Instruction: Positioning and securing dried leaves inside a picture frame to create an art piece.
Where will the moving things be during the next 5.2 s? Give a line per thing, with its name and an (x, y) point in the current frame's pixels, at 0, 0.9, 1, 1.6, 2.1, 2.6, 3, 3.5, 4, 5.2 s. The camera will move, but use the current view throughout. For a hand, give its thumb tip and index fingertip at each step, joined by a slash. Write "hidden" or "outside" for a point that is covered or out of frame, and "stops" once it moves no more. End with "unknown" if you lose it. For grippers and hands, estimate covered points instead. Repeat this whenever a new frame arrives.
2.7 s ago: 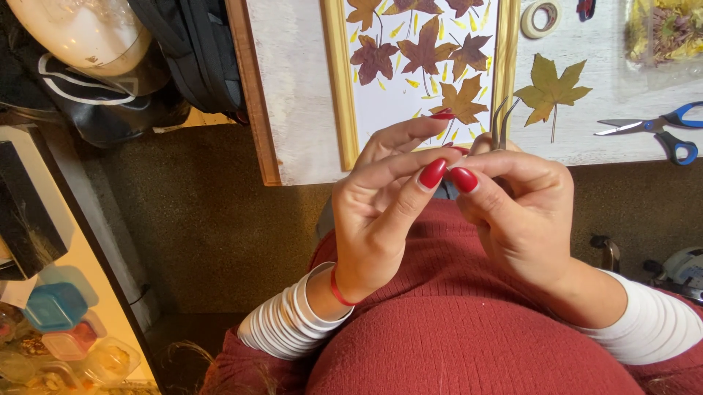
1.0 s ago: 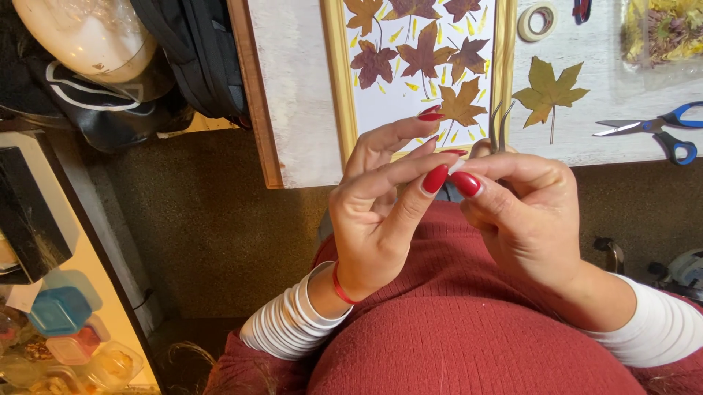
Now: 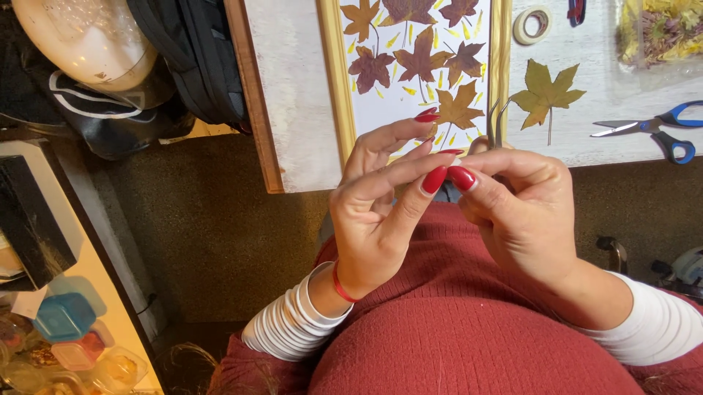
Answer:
curved metal tweezers: (494, 138) (516, 136) (516, 136) (510, 137) (511, 134) (512, 136) (528, 139) (514, 136) (509, 118) hidden
small piece of double-sided tape: (454, 163) (466, 164) (465, 164) (464, 164) (465, 166) (465, 169) (464, 169) (445, 164) (446, 149) hidden
left hand: (437, 179)/(445, 164) (449, 183)/(460, 166) (449, 183)/(460, 166) (445, 185)/(458, 165) (445, 187)/(457, 169) (446, 190)/(458, 172) (452, 186)/(457, 172) (431, 168)/(445, 160) (399, 141)/(415, 123) (330, 99)/(409, 79)
right hand: (467, 176)/(457, 174) (484, 179)/(473, 168) (482, 179)/(470, 170) (486, 183)/(472, 176) (483, 181)/(471, 173) (482, 181)/(469, 174) (466, 179)/(470, 170) (455, 177)/(459, 165) (468, 166)/(465, 160) (529, 89)/(512, 68)

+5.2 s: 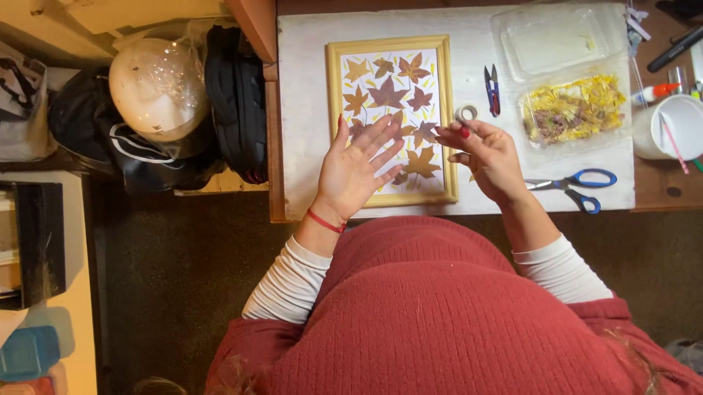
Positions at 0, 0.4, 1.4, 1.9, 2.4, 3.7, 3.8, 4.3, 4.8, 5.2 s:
curved metal tweezers: hidden (461, 139) (462, 148) (437, 152) (430, 155) (355, 134) (351, 138) (381, 142) stops
small piece of double-sided tape: hidden hidden (394, 171) (402, 173) (398, 173) hidden hidden (367, 173) stops
left hand: (340, 120)/(389, 118) (377, 124)/(412, 118) (335, 169)/(386, 173) (340, 167)/(395, 173) (330, 165)/(391, 172) (356, 211)/(346, 194) (365, 217)/(355, 196) (374, 220)/(362, 198) (376, 214)/(359, 190) (381, 222)/(360, 190)
right hand: (463, 139)/(452, 127) (457, 144)/(456, 128) (434, 154)/(428, 149) (411, 165)/(417, 156) (405, 165)/(413, 162) (359, 151)/(357, 138) (355, 154)/(354, 141) (372, 158)/(376, 146) (365, 157)/(378, 144) (367, 157)/(379, 142)

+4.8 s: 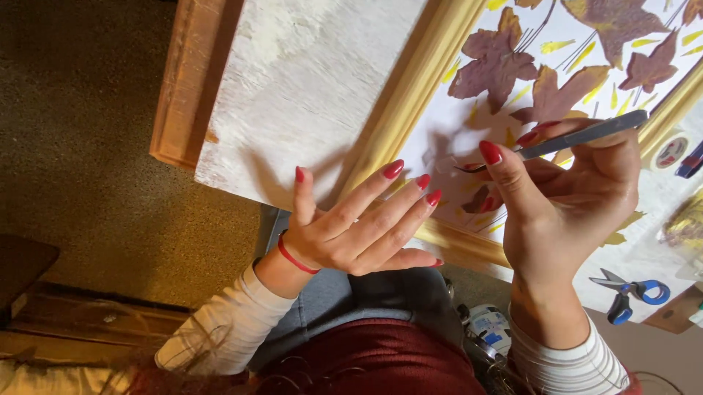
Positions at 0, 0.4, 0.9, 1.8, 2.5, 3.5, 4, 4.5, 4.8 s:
curved metal tweezers: (555, 144) (555, 141) (548, 150) (538, 178) (568, 199) (599, 259) (634, 277) (625, 279) (661, 309)
green dried maple leaf: (618, 228) (618, 228) (618, 228) (618, 228) (618, 228) (618, 228) (618, 228) (610, 228) (635, 239)
left hand: (433, 261)/(428, 194) (431, 275)/(427, 188) (431, 274)/(435, 179) (438, 268)/(426, 180) (427, 269)/(440, 187) (428, 258)/(431, 209) (410, 258)/(413, 213) stops
right hand: (496, 142)/(553, 138) (494, 136)/(550, 129) (491, 150)/(544, 139) (481, 164)/(542, 159) (503, 182)/(575, 175) (583, 268)/(593, 257) (608, 260)/(631, 266) (602, 260)/(620, 268) (625, 280)/(646, 291)

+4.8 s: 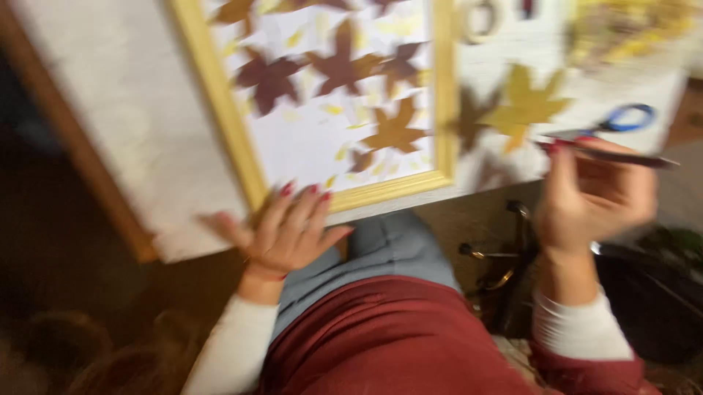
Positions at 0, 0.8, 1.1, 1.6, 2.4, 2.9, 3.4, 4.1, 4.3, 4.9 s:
curved metal tweezers: (604, 155) (396, 178) (391, 178) (392, 175) (390, 175) (392, 175) (391, 176) (390, 178) (395, 181) (402, 189)
green dried maple leaf: (525, 106) (319, 140) (320, 135) (319, 135) (319, 134) (319, 134) (320, 134) (318, 135) (319, 136) (325, 136)
left hand: (347, 225)/(325, 192) (311, 219)/(304, 213) (319, 211)/(305, 198) (321, 210)/(305, 196) (321, 209)/(303, 192) (322, 208)/(303, 192) (346, 226)/(316, 174) (357, 235)/(318, 170) stops
right hand: (559, 144)/(582, 144) (369, 163)/(383, 163) (365, 164)/(379, 162) (363, 160)/(377, 161) (363, 162)/(376, 160) (366, 160)/(376, 159) (363, 159)/(374, 161) (365, 162)/(374, 163) (367, 164)/(378, 165) (375, 165)/(387, 172)

